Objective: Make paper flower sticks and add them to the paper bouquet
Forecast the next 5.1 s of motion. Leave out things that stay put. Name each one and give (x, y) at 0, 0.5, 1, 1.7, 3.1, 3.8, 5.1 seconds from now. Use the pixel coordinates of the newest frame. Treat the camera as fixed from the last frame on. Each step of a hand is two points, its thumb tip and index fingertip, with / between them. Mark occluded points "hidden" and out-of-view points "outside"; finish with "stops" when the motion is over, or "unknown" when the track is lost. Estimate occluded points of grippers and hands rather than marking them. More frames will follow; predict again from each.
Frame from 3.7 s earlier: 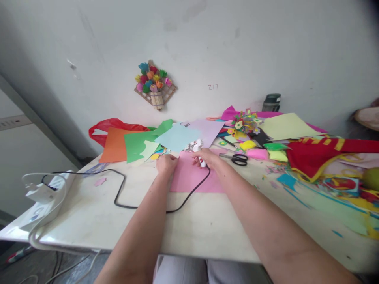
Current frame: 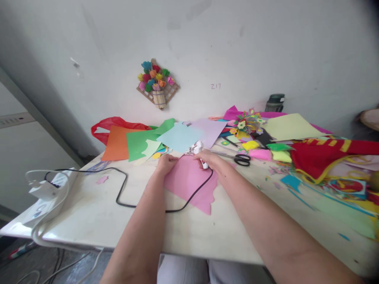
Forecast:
white hot glue gun: (198, 149) (199, 148) (201, 146) (200, 146) hidden (130, 166) (130, 166)
left hand: (177, 162)/(179, 159) (177, 160)/(182, 158) (184, 159)/(183, 155) (171, 154)/(169, 158) unknown
right hand: (194, 159)/(198, 159) (194, 155)/(197, 156) (195, 153)/(197, 153) (193, 152)/(195, 152) (182, 156)/(183, 161) (186, 162)/(183, 147) (185, 159)/(180, 148)

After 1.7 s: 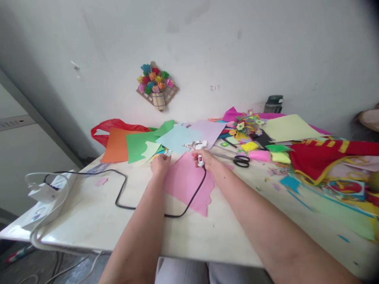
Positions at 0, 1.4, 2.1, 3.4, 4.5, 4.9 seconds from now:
white hot glue gun: (199, 148) hidden (129, 168) stops
right hand: (192, 154)/(194, 154) (181, 158)/(182, 163) (186, 163)/(182, 149) (184, 161)/(179, 150) (184, 158)/(183, 149) (185, 158)/(184, 148)

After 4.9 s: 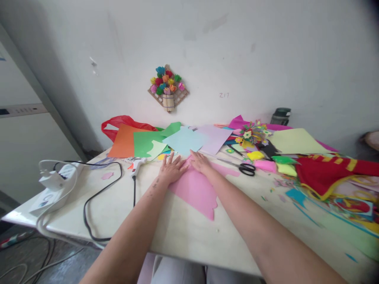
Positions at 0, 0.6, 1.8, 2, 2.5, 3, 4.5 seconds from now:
pink paper sheet: (196, 185) (196, 186) (195, 185) (194, 185) (194, 185) (195, 184) (200, 191)
left hand: (187, 167)/(186, 160) (187, 167)/(185, 160) (178, 165)/(173, 156) (178, 164)/(173, 156) (178, 164)/(172, 156) (180, 167)/(177, 167) (189, 164)/(187, 166)
right hand: (191, 160)/(191, 151) (189, 161)/(188, 156) (187, 162)/(185, 159) (185, 165)/(181, 162) (182, 168)/(179, 166) (196, 154)/(195, 150) (200, 159)/(198, 155)

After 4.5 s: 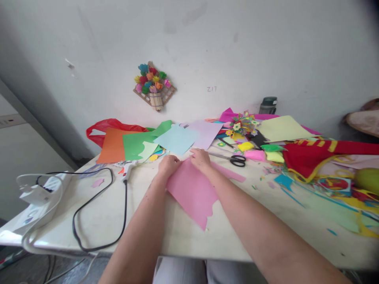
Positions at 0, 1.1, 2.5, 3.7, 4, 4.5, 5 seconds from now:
white hot glue gun: (129, 166) (129, 166) (170, 144) (186, 152) (184, 153) (182, 155) (180, 156)
pink paper sheet: (192, 188) (187, 176) (188, 179) (185, 178) stops
left hand: (181, 162)/(180, 164) (169, 158)/(168, 161) (171, 152)/(164, 148) (165, 165)/(164, 165) stops
right hand: (191, 156)/(189, 152) (190, 151)/(188, 146) (175, 151)/(170, 154) (180, 158)/(182, 160) (179, 161)/(181, 162) (178, 164)/(181, 167) (176, 165)/(182, 167)

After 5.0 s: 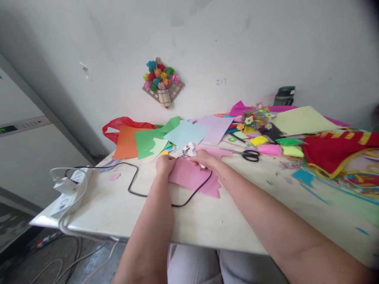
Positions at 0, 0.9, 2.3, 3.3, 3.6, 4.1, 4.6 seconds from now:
left hand: (175, 159)/(175, 160) (175, 160)/(175, 160) (175, 158)/(171, 157) stops

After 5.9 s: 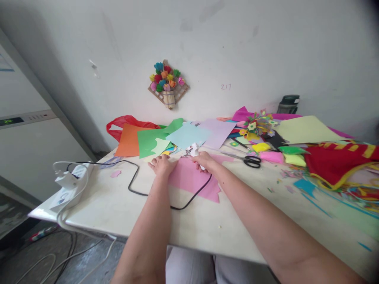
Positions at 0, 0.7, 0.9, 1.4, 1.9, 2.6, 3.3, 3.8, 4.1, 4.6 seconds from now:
white hot glue gun: (194, 151) (197, 149) (197, 149) (194, 151) (195, 150) (185, 144) (142, 164) (140, 168) stops
left hand: (178, 160)/(168, 158) (174, 158)/(168, 156) (170, 157)/(168, 158) (177, 161)/(176, 161) (176, 159)/(175, 160) (185, 161)/(184, 161) (136, 177)/(134, 179) (142, 163)/(138, 162) (176, 160)/(174, 162) (185, 161)/(181, 159)
right hand: (189, 158)/(194, 162) (190, 154)/(194, 159) (190, 154)/(193, 158) (191, 160)/(193, 162) (190, 157)/(193, 160) (183, 149)/(180, 146) (182, 169)/(181, 164) (188, 166)/(188, 166) (189, 164)/(190, 166) (197, 157)/(196, 160)

